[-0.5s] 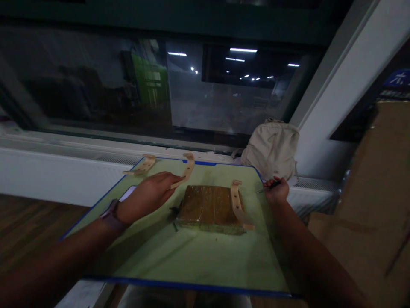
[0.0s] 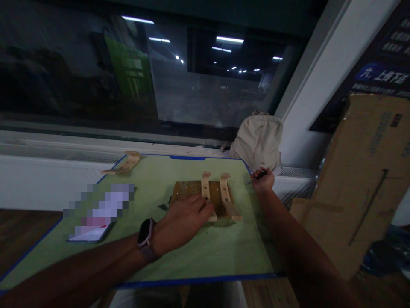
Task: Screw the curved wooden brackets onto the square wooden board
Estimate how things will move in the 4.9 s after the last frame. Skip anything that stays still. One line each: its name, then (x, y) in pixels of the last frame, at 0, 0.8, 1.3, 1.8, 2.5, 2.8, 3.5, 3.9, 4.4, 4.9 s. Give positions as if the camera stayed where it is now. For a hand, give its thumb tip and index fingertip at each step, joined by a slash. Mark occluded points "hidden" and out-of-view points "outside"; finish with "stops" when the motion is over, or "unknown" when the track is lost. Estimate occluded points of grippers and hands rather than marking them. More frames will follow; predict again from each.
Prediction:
small black screwdriver: (259, 175) (153, 199) (148, 197) (144, 195) (243, 158) (246, 166) (226, 185) (217, 192) (215, 196) (214, 197)
small metal screw: hidden hidden hidden hidden (234, 161) (235, 166) (213, 179) (209, 185) hidden hidden
left hand: (203, 210)/(208, 212) (214, 217)/(222, 202) (214, 218)/(223, 206) (211, 216)/(217, 206) (190, 205)/(205, 201) (196, 206)/(208, 202) (204, 200)/(213, 205) (203, 203)/(215, 206) (207, 202)/(216, 205) (206, 197)/(215, 203)
right hand: (268, 165)/(263, 169) (143, 207)/(154, 202) unknown

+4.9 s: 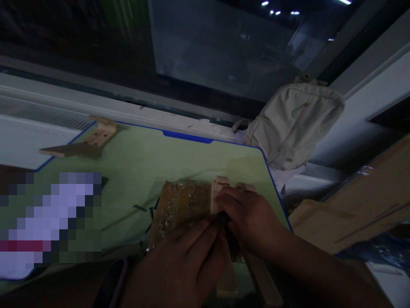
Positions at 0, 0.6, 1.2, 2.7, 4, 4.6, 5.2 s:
curved wooden bracket: (222, 235) (218, 224) (219, 215) stops
small black screwdriver: (222, 218) (233, 221) (288, 183) (242, 194) (250, 200) (250, 200) (243, 197)
left hand: (217, 260)/(225, 240) (215, 258)/(225, 239) (204, 238)/(220, 236) (202, 238)/(220, 241) (201, 236)/(219, 238) (199, 237)/(219, 233) (200, 239)/(219, 237)
right hand: (225, 205)/(218, 210) (233, 213)/(220, 207) (281, 178)/(268, 162) (243, 197)/(251, 179) (255, 197)/(267, 188) (256, 205)/(264, 189) (246, 202)/(252, 183)

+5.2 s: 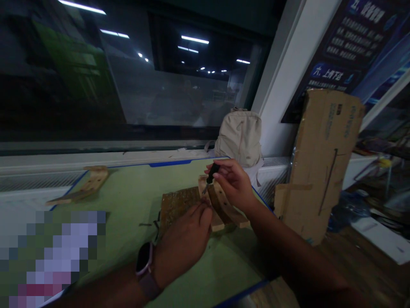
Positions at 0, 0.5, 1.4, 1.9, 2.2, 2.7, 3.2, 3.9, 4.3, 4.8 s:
left hand: (199, 224)/(212, 217) (202, 223)/(214, 219) (204, 223)/(216, 214) (206, 220)/(215, 213) (208, 220)/(215, 217) (205, 222)/(213, 217) (202, 222)/(214, 216) stops
right hand: (213, 176)/(213, 165) (212, 176)/(214, 167) (218, 174)/(218, 167) (215, 174)/(212, 165) (213, 182)/(216, 173) (214, 177)/(211, 171) (214, 182)/(212, 174) (212, 176)/(207, 165) (212, 176)/(209, 166) (208, 178)/(204, 168)

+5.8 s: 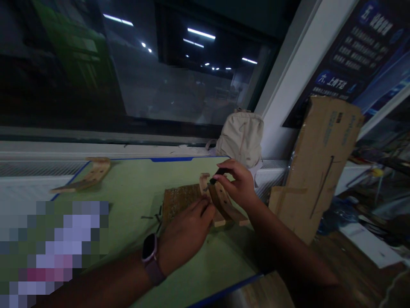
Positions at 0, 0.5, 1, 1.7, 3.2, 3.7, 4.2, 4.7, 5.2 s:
small black screwdriver: (217, 176) (212, 171) (212, 172) (210, 175) (210, 176) (210, 175) (207, 173) (210, 176) (208, 172)
right hand: (213, 176)/(215, 168) (209, 170)/(211, 167) (210, 173)/(212, 167) (209, 178)/(203, 174) (202, 174)/(208, 176) (204, 178)/(204, 175) (200, 179)/(202, 173) (204, 181)/(200, 180) (207, 174)/(200, 167)

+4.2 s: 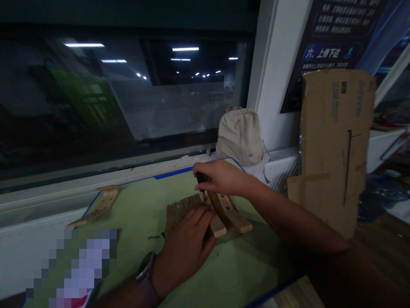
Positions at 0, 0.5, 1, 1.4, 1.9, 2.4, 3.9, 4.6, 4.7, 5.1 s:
small black screwdriver: (202, 181) (203, 184) (201, 180) (201, 183) (200, 182) (202, 180) (193, 183) (199, 179) (202, 177) (206, 175)
left hand: (211, 234)/(218, 215) (211, 233)/(218, 214) (212, 234)/(219, 214) (213, 233)/(218, 214) (214, 234)/(216, 209) (216, 272)/(215, 238) (175, 212)/(175, 202) (176, 224)/(173, 205) stops
right hand: (196, 188)/(196, 182) (198, 191)/(194, 190) (200, 182)/(192, 177) (197, 181)/(190, 181) (198, 179)/(186, 177) (195, 179)/(191, 175) (191, 184)/(182, 180) (195, 178)/(187, 173) (196, 177)/(193, 173) (198, 176)/(197, 173)

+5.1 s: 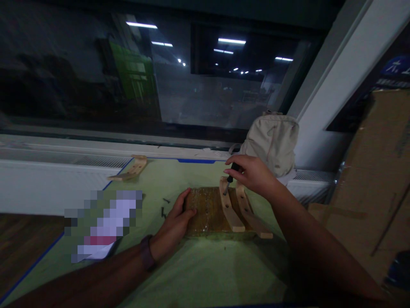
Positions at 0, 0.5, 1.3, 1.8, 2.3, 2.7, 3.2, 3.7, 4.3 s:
small black screwdriver: (233, 172) (229, 174) (230, 178) (228, 175) (232, 183) (231, 175) (228, 179) (233, 185) (234, 181)
right hand: (225, 171)/(224, 168) (229, 172)/(219, 169) (228, 174)/(215, 169) (228, 170)/(218, 169) (224, 176)/(231, 180) (223, 179)/(224, 173) (225, 183)/(216, 177) (232, 190)/(226, 190) (230, 185)/(226, 181)

